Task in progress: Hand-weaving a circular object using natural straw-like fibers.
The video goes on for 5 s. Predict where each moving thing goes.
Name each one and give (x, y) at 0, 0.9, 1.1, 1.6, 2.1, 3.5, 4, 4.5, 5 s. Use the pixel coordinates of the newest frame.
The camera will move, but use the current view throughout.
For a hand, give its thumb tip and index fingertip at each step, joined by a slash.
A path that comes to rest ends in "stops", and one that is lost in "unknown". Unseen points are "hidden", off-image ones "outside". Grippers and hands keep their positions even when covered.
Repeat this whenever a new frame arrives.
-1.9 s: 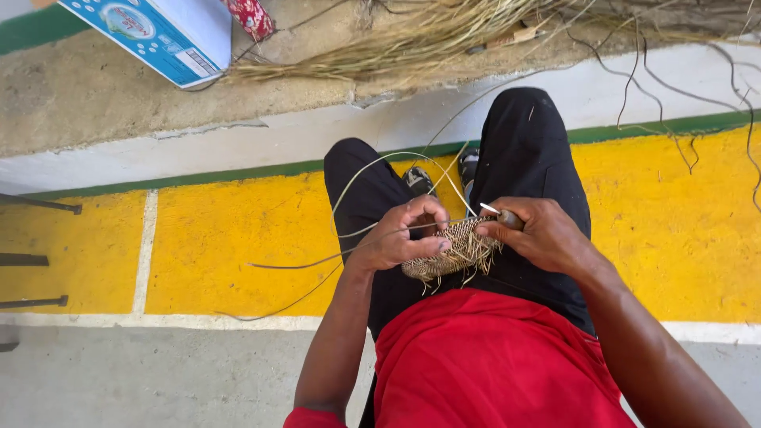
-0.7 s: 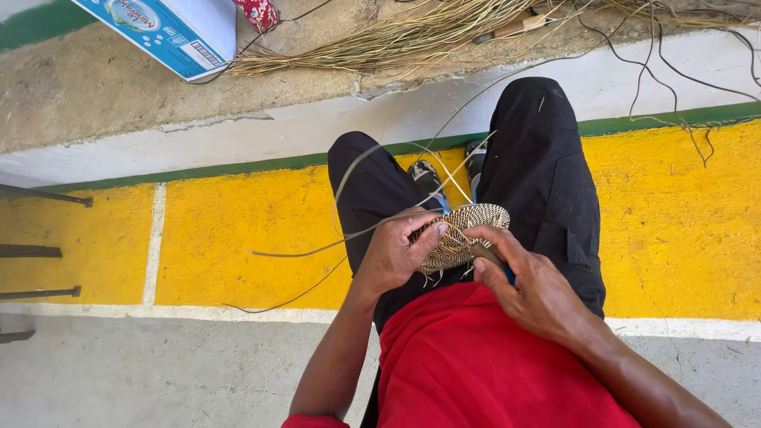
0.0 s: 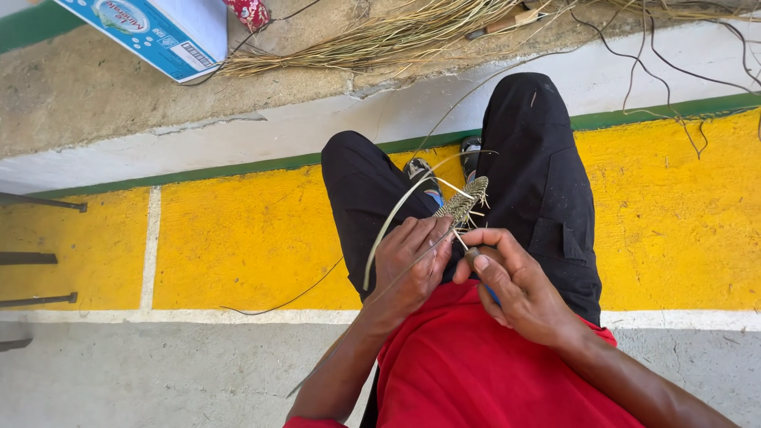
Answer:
round woven straw piece: (457, 212) (464, 245) (461, 245) (451, 264) (453, 264) (471, 251) (480, 239) (476, 229) (475, 227)
blue-handled awl: (485, 281) (522, 285) hidden hidden hidden (535, 299) stops
long pale straw strand: (388, 219) (389, 142) (391, 130) (360, 248) (370, 240) (357, 149) (359, 223) (450, 308) (617, 202)
left hand: (449, 237)/(450, 216) (440, 232)/(445, 220) (434, 266)/(418, 247) (453, 292)/(444, 278) (440, 282)/(437, 270) (461, 236)/(465, 231) (474, 218)/(477, 211) (474, 193)/(475, 190) (474, 184)/(469, 188)
right hand: (483, 257)/(465, 244) (497, 250)/(504, 229) (490, 263)/(498, 251) (490, 297)/(490, 279) (490, 291)/(485, 278) (484, 216)/(483, 208) (508, 179)/(502, 179) (538, 200)/(531, 185) (644, 230)/(605, 219)

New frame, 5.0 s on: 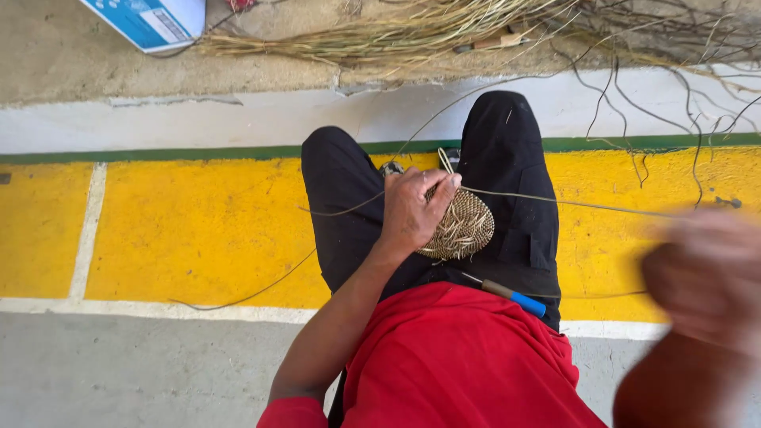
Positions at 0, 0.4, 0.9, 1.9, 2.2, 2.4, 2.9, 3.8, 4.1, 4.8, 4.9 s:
round woven straw piece: (458, 225) (459, 241) (461, 241) (456, 235) (455, 235) (454, 235) (461, 246) (466, 249) (463, 242) (467, 246) (469, 248)
long pale straw strand: (594, 207) (408, 119) (437, 94) (442, 102) (514, 116) (437, 100) (404, 294) (400, 329) (388, 320) (467, 285) (466, 230)
left hand: (461, 182)/(455, 187) (463, 203)/(465, 202) (463, 203)/(469, 203) (453, 204)/(457, 198) (453, 206)/(455, 199) (452, 205)/(454, 199) (454, 224)/(461, 215) (451, 233)/(477, 228) (453, 227)/(473, 221) stops
right hand: (617, 235)/(583, 222) (490, 220)/(480, 225) (511, 234)/(501, 234) (485, 224)/(494, 222) (481, 223)/(490, 221) (481, 222)/(484, 219) (481, 196)/(478, 186) (478, 190)/(475, 186) (480, 200)/(470, 193) (480, 199)/(472, 193) (478, 196)/(475, 185)

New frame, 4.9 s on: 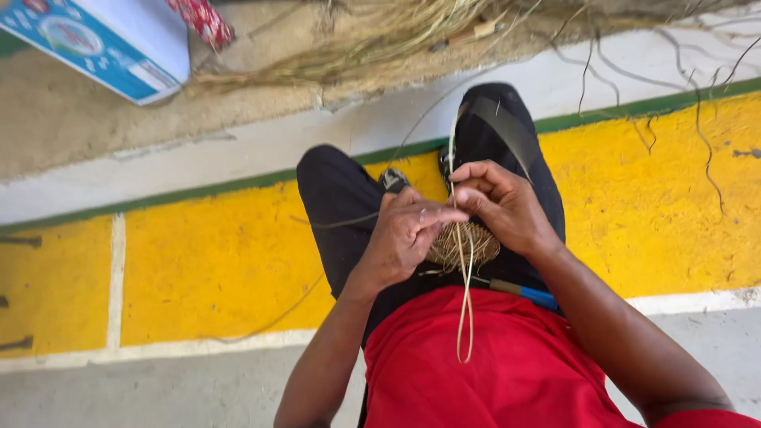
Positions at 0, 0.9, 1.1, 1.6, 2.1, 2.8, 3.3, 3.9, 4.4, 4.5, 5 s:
round woven straw piece: (460, 245) (460, 245) (454, 232) (459, 226) (450, 225) (447, 226) (446, 231) (441, 230) (442, 233) (439, 235) (460, 251)
long pale straw strand: (457, 226) (469, 140) (474, 87) (415, 49) (535, 257) (605, 243) (523, 227) (437, 60) (441, 67) (469, 112) (545, 328)
left hand: (445, 224)/(464, 215) (446, 228)/(467, 219) (444, 212)/(459, 203) (444, 209)/(461, 202) (446, 195)/(447, 190) (431, 179)/(437, 188) (429, 187)/(442, 191) (427, 203)/(435, 196) (432, 204)/(435, 198) (432, 207)/(436, 196) (433, 240)/(458, 216)
right hand: (463, 190)/(459, 178) (477, 88)/(477, 102) (461, 116)/(452, 112) (445, 91)/(465, 117) (522, 203)/(496, 210) (640, 222)/(611, 219) (593, 247)/(558, 250) (459, 212)/(461, 206) (458, 209)/(460, 206) (453, 216)/(452, 213) (467, 218)/(457, 212)

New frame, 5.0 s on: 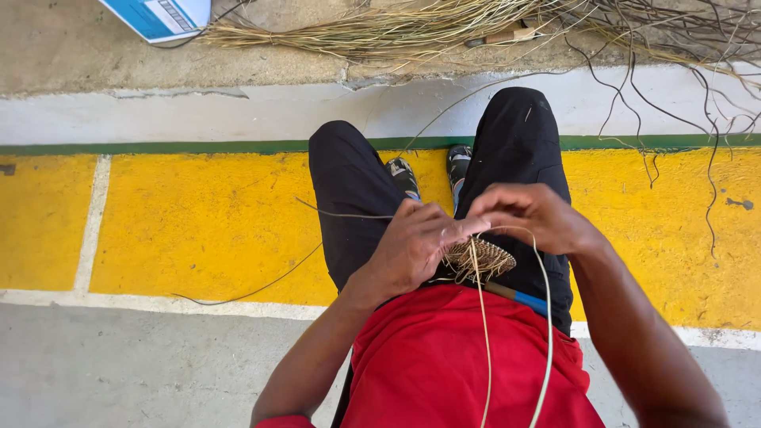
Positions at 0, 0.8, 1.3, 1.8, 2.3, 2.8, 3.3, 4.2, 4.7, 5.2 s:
round woven straw piece: (476, 256) (478, 242) (467, 246) (483, 251) (490, 254) (492, 243) (483, 243) (468, 231) (468, 239) (466, 240)
long pale straw strand: (549, 345) (578, 166) (474, 276) (488, 179) (488, 197) (581, 216) (456, 84) (603, 248) (415, 124) (534, 114)
left hand: (452, 240)/(483, 220) (473, 215)/(480, 210) (464, 225)/(478, 214) (470, 235)/(488, 231) (475, 235)/(495, 229) (478, 223)/(495, 218) (466, 218)/(479, 211) (461, 186)/(468, 191) (461, 195)/(470, 197) (452, 211)/(454, 207)
right hand: (486, 224)/(476, 216) (488, 198)/(485, 194) (487, 229)/(491, 234) (511, 107)/(515, 136) (502, 149)/(497, 155) (493, 177)/(489, 184) (500, 88)/(503, 100) (668, 294)/(639, 296) (530, 245)/(507, 243) (492, 221)/(493, 217)

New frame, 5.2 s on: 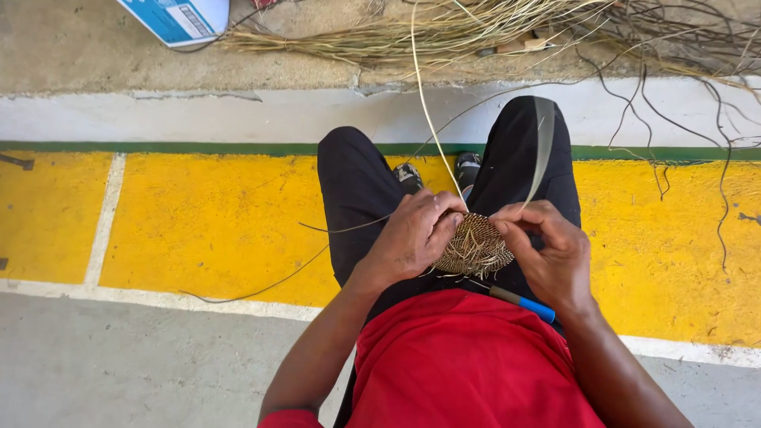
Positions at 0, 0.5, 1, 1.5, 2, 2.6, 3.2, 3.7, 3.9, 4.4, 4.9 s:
round woven straw piece: (472, 246) (469, 250) (472, 253) (482, 265) (482, 256) (483, 249) (483, 250) (488, 252) (492, 254) (479, 248) (473, 239)
long pale straw strand: (543, 125) (507, 134) (574, 333) (558, 362) (500, 350) (524, 154) (536, 143) (384, 271) (493, 190) (522, 299) (521, 267)
left hand: (460, 217)/(461, 213) (465, 227)/(475, 217) (459, 236)/(487, 210) (459, 251)/(495, 238) (468, 241)/(485, 229) (463, 226)/(489, 219) (470, 227)/(492, 221) (477, 225)/(489, 225) (485, 228)/(495, 223) (488, 218)/(488, 209) (466, 182)/(477, 199)
right hand: (498, 229)/(499, 224) (486, 242)/(490, 234) (493, 247)/(496, 239) (485, 240)/(474, 233) (492, 191)/(474, 201) (505, 164)/(482, 180) (493, 173)/(483, 166) (473, 159)/(496, 175) (494, 149)/(498, 155) (521, 235)/(513, 216) unknown

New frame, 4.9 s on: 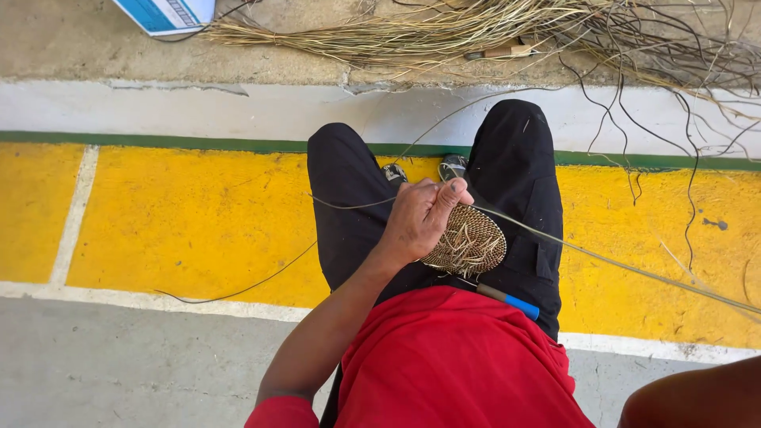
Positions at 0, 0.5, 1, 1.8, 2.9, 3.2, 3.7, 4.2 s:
round woven straw piece: (464, 240) (463, 243) (461, 243) (459, 247) (444, 271) (445, 271) (466, 279) (473, 264)
long pale straw strand: (511, 268) (510, 234) (488, 83) (498, 88) (374, 393) (367, 383) (526, 379) (511, 318)
left hand: (459, 183)/(468, 201) (462, 202)/(468, 205) (449, 212)/(460, 205) (456, 217)/(462, 208) (454, 291)/(427, 277) (455, 293)/(438, 279) (453, 268)/(457, 262) (469, 238)/(473, 234)

